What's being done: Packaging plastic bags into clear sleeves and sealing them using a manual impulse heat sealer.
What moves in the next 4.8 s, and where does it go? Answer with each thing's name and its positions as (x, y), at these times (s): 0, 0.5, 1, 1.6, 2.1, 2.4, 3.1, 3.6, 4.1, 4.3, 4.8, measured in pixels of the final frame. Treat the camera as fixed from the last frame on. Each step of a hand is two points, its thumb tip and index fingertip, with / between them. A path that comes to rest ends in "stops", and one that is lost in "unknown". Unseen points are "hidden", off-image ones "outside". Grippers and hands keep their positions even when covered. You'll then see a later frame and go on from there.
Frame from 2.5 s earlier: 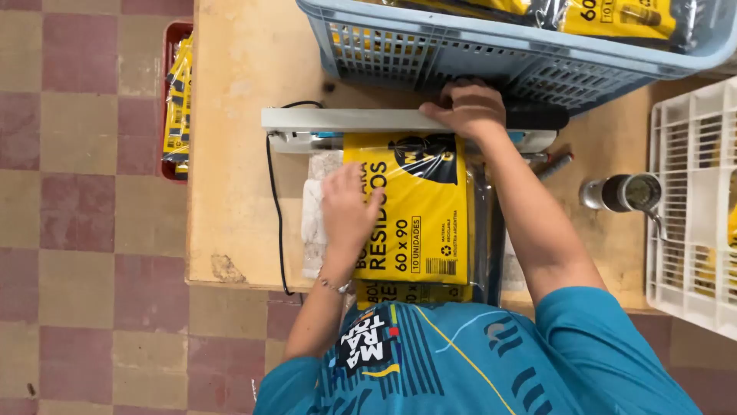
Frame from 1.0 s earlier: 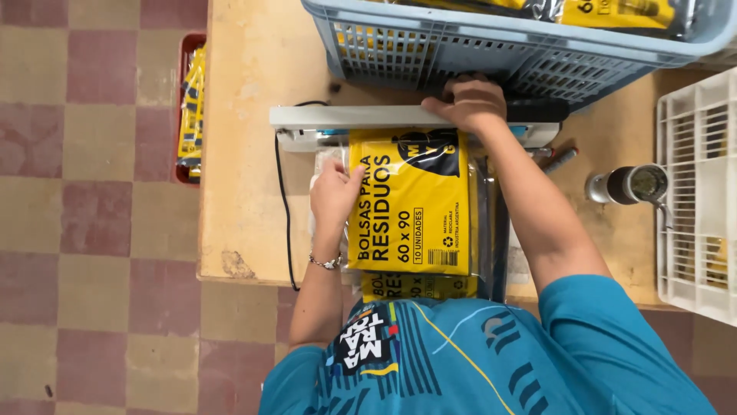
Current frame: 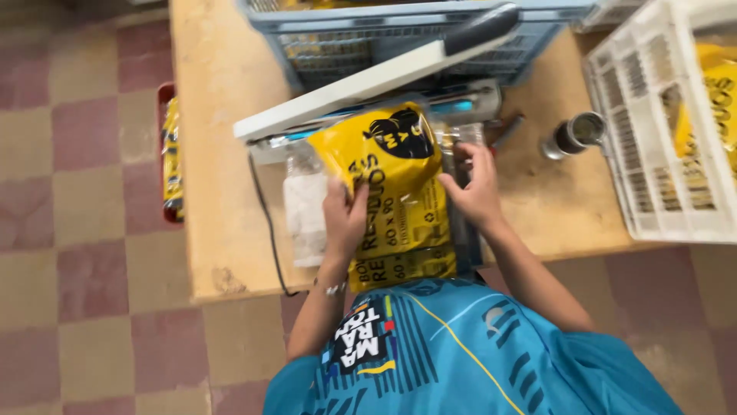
white heat sealer arm with black handle: (380, 78) (380, 78) (380, 78) (380, 78) (380, 78) (380, 78) (380, 78) (374, 100) (370, 116) stops
yellow trash bag pack in clear sleeve: (386, 179) (579, 105) (684, 152) stops
yellow trash bag pack in clear sleeve: (409, 265) (409, 265) (409, 265) (396, 215) (386, 214) (390, 205) (378, 187) (378, 187) (378, 192) (378, 191) (376, 186)
left hand: (364, 185)/(356, 182) (377, 197)/(372, 191) (330, 210)/(310, 204) (348, 193)/(333, 186) (322, 189)/(301, 177) (322, 165)/(320, 166) (304, 151)/(302, 152) (304, 149)/(300, 151) (328, 165)/(313, 167) (332, 177)/(327, 191) (349, 170)/(334, 177)
right hand: (436, 177)/(458, 145) (734, 172)/outside outside (424, 148)/(440, 142) (410, 156)/(422, 124) (427, 122)/(439, 103) (383, 92)/(388, 101) (377, 72)/(401, 83) (389, 91)/(402, 99) stops

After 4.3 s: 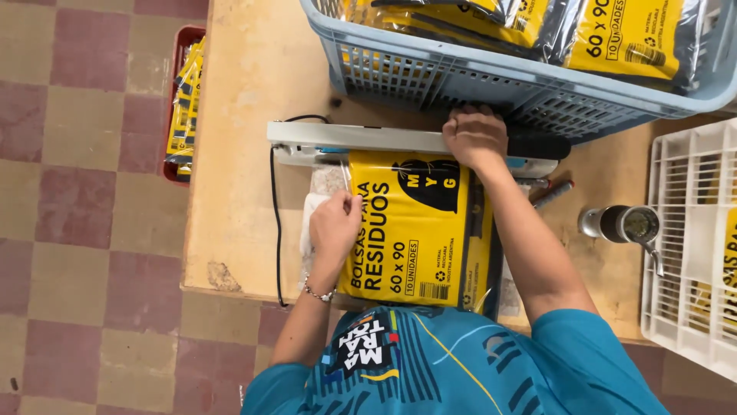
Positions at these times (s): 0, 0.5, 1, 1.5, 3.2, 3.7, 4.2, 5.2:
white heat sealer arm with black handle: (417, 139) (418, 140) (422, 139) (435, 134) stops
yellow trash bag pack in clear sleeve: (409, 227) (411, 227) (412, 213) (419, 213) outside (733, 260) stops
yellow trash bag pack in clear sleeve: (480, 265) (480, 265) (480, 265) (480, 265) (480, 265) (420, 242) (425, 269) (408, 217)
left hand: (363, 199)/(353, 210) (386, 203)/(367, 201) (383, 199)/(374, 207) (382, 232)/(386, 233) (372, 224)/(357, 217) (373, 235)/(351, 218) (356, 223)/(345, 209) (342, 159)/(334, 165)
right hand: (448, 122)/(456, 131) (450, 122)/(457, 132) (464, 109)/(452, 117) (493, 218)/(506, 203) outside (492, 193)/(513, 170) (484, 254)/(504, 253) (476, 156)/(482, 155)

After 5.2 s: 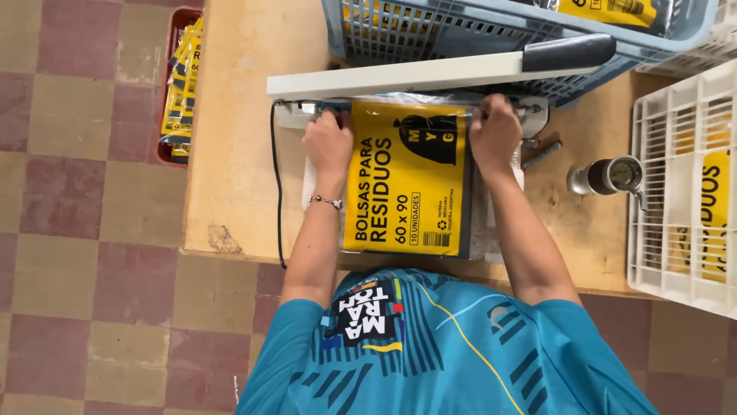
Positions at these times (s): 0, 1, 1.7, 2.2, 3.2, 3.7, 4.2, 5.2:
white heat sealer arm with black handle: (438, 73) (411, 102) (415, 103) (414, 99) (441, 66) stops
yellow trash bag pack in clear sleeve: (409, 176) (406, 187) (408, 187) (407, 185) (413, 180) (528, 169) (611, 162) outside
left hand: (344, 118)/(337, 125) (343, 122)/(337, 126) (366, 145)/(352, 138) (386, 172)/(349, 150) (395, 159)/(380, 172) (481, 235)/(446, 244) (529, 210)/(500, 226) outside
right hand: (474, 109)/(481, 106) (444, 79)/(452, 89) (447, 80)/(456, 94) (447, 79)/(452, 87) (461, 185)/(477, 165) (625, 242)/(642, 226) unknown

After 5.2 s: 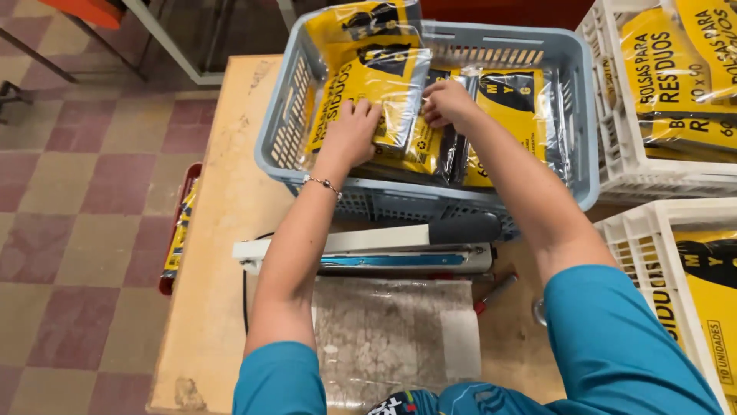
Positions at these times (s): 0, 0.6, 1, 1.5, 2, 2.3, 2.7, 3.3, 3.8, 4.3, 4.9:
yellow trash bag pack in clear sleeve: (368, 101) (374, 87) (393, 106) (403, 91) (402, 92) (396, 90) (397, 93) (397, 96) (397, 94) (396, 92) (385, 91)
left hand: (365, 146)/(375, 117) (346, 106)/(364, 87) (405, 192)/(414, 140) (415, 142)/(408, 129) (412, 192)/(417, 130) (413, 179)/(418, 132) (362, 102)/(334, 108) (375, 109)/(354, 114) (372, 105)/(345, 117) (380, 105)/(357, 116) (355, 104)/(339, 121)
right hand: (429, 99)/(424, 96) (415, 112)/(419, 110) (447, 154)/(457, 152) (462, 136)/(463, 147) (443, 149)/(443, 148) (459, 104)/(448, 134) (426, 110)/(447, 118) (437, 118)/(462, 117) (428, 120)/(451, 121) (422, 118)/(449, 120) (418, 109)/(420, 127)

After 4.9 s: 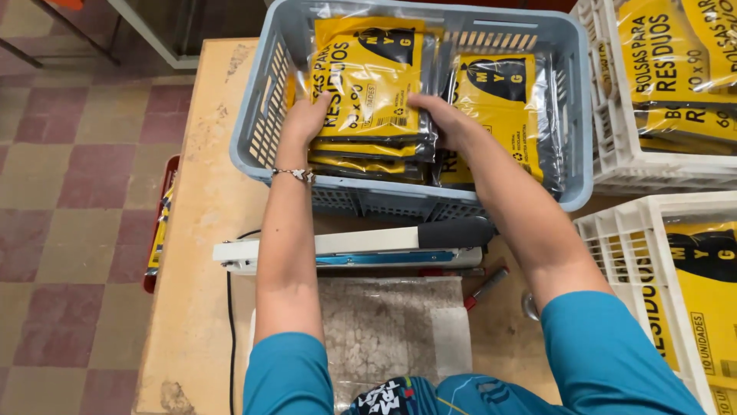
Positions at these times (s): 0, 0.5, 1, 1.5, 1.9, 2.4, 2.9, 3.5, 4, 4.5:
yellow trash bag pack in clear sleeve: (371, 78) (341, 40) (341, 295) (372, 356) (362, 362) (354, 360) (358, 328) (357, 325) (350, 333) (348, 337)
yellow trash bag pack in clear sleeve: (366, 146) (347, 147) hidden hidden hidden hidden outside stops
left hand: (339, 94)/(323, 111) (316, 74)/(322, 69) (303, 334)/(287, 306) (330, 370)/(313, 374) (311, 365)/(295, 374) (281, 303)/(280, 314) (283, 275)/(280, 278) (280, 275)/(279, 276) (287, 277)/(283, 283) (287, 305)/(286, 308)
right hand: (405, 97)/(408, 116) (368, 75)/(370, 58) (405, 365)/(407, 349) (428, 388)/(452, 375) (417, 343)/(436, 321) (421, 277)/(420, 278) (416, 249)/(418, 250) (353, 212)/(373, 222) (354, 237)/(379, 235) (355, 241)/(383, 233)

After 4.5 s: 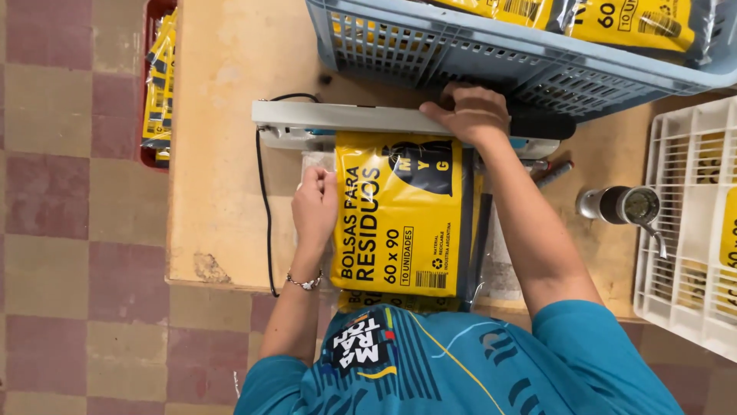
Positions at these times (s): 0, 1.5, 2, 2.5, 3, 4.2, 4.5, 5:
white heat sealer arm with black handle: (412, 120) (431, 118) (434, 110) (434, 110) (434, 110) (434, 110) (434, 110) (401, 116)
yellow trash bag pack in clear sleeve: (401, 213) (389, 198) (383, 193) (732, 209) outside stops
yellow trash bag pack in clear sleeve: (401, 302) (401, 302) (401, 302) (401, 302) (399, 233) (404, 200) (400, 200) (400, 206)
left hand: (336, 175)/(332, 180) (378, 206)/(362, 190) (376, 235)/(361, 223) (392, 276)/(382, 273) (360, 233)/(337, 223) (331, 150)/(313, 129) (330, 146)/(315, 138) (330, 145)/(322, 148)
right hand: (421, 106)/(448, 102) (457, 79)/(456, 98) (460, 209)/(487, 177) outside outside (477, 141)/(476, 138) (453, 139)/(454, 152) (426, 96)/(441, 104)

